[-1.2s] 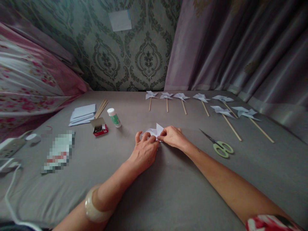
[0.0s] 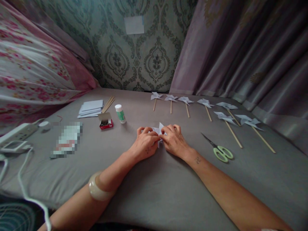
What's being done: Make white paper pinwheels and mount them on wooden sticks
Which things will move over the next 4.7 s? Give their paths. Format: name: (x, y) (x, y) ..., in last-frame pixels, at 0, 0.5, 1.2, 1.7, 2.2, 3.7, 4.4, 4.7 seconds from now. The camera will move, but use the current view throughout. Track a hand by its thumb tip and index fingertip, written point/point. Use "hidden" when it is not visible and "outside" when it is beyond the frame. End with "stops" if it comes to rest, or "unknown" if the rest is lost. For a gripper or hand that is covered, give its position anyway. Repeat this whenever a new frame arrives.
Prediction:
left hand: (157, 141)/(161, 144) (146, 129)/(150, 129) (150, 133)/(153, 133) (155, 136)/(152, 136) (152, 136)/(150, 137) (155, 143)/(156, 147) (156, 146)/(155, 149) (155, 146)/(155, 150)
right hand: (163, 138)/(158, 139) (161, 136)/(159, 139) (163, 134)/(158, 138) (168, 129)/(165, 128) (176, 130)/(172, 128) (160, 145)/(163, 145) (161, 139)/(162, 141) (161, 138)/(162, 139)

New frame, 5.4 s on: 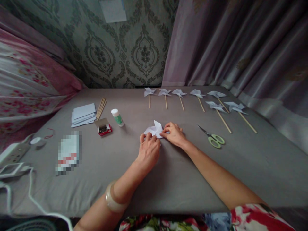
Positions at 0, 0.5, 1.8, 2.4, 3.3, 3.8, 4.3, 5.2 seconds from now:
left hand: (157, 146)/(159, 147) (157, 144)/(160, 140) (157, 144)/(158, 140) (156, 143)/(159, 139) (142, 128)/(146, 128) (139, 127)/(142, 127) (146, 131)/(148, 130) (150, 135)/(151, 132)
right hand: (160, 133)/(161, 135) (159, 133)/(161, 135) (160, 132)/(161, 135) (162, 135)/(156, 135) (160, 133)/(156, 136) (159, 133)/(156, 137) (167, 129)/(158, 130) (166, 133)/(158, 135)

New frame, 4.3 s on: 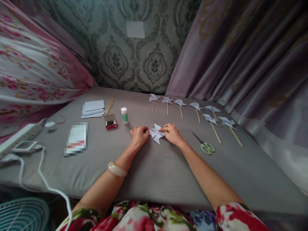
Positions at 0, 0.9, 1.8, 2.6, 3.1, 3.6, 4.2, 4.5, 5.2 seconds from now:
left hand: (147, 130)/(149, 131) (151, 134)/(152, 132) (113, 123)/(113, 121) (103, 126)/(108, 124) (108, 124)/(110, 126) (108, 127)/(111, 126) (110, 125)/(112, 125) (111, 124)/(113, 125) unknown
right hand: (166, 132)/(158, 131) (165, 135)/(158, 136) (176, 134)/(172, 131) (176, 134)/(172, 132) stops

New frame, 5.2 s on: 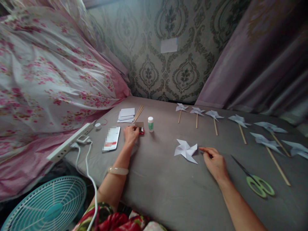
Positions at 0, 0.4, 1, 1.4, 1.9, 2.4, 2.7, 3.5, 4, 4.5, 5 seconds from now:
white paper pinwheel: (186, 151) (186, 151) (186, 151) (186, 151) (186, 151) (186, 151) (186, 151) (188, 150) (184, 140) (177, 141) (179, 140)
small metal thumbtack: hidden (148, 128) (188, 161) (188, 162) (200, 151) (199, 151) (198, 151) (200, 149) (192, 139) (179, 141) (180, 140)
right hand: (205, 153)/(199, 149) (203, 149)/(198, 146) (189, 162)/(186, 162) (189, 163)/(188, 164) (200, 152)/(201, 152) (199, 152)/(201, 153) (199, 151)/(201, 152) (201, 150)/(202, 151) (194, 140)/(194, 141) (181, 141)/(180, 143) (182, 140)/(181, 141)

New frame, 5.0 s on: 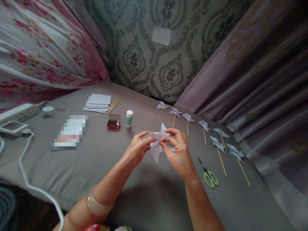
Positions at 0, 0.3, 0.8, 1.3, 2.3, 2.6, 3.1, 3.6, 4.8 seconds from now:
white paper pinwheel: (158, 142) (160, 140) (158, 139) (159, 138) (159, 139) (159, 139) (161, 138) stops
left hand: (157, 139)/(156, 137) (161, 142)/(161, 138) (159, 139)/(158, 138) (161, 139)/(161, 140) (162, 139)/(162, 139) (161, 139)/(163, 139) (164, 140)/(164, 137) stops
right hand: (161, 142)/(160, 142) (162, 141)/(161, 142) (163, 142)/(161, 142) (163, 140)/(161, 141) (163, 140)/(162, 141) (163, 140)/(162, 142) (163, 140)/(162, 142) (162, 139)/(162, 140) (161, 139)/(162, 134)

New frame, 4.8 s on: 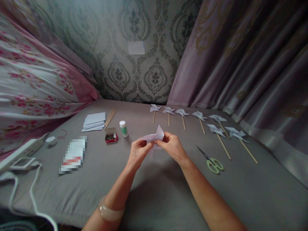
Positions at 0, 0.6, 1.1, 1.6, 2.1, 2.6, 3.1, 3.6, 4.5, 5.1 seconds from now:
white paper pinwheel: (154, 137) (158, 145) (157, 146) (157, 146) (158, 146) (158, 147) (158, 146) (158, 146) (156, 138) (155, 148)
left hand: (157, 141)/(156, 138) (158, 147)/(158, 144) (158, 147)/(158, 144) (157, 147)/(156, 149) (158, 147)/(157, 150) (158, 147)/(157, 149) (158, 147)/(156, 149) (157, 148)/(156, 150) (155, 140)/(155, 139) (154, 147)/(154, 143)
right hand: (154, 140)/(155, 136) (156, 145)/(158, 144) (156, 146)/(158, 145) (156, 147)/(157, 145) (156, 147)/(157, 146) (156, 147)/(158, 147) (156, 147)/(157, 148) (155, 147)/(157, 148) (155, 144)/(155, 140) (163, 144)/(158, 144)

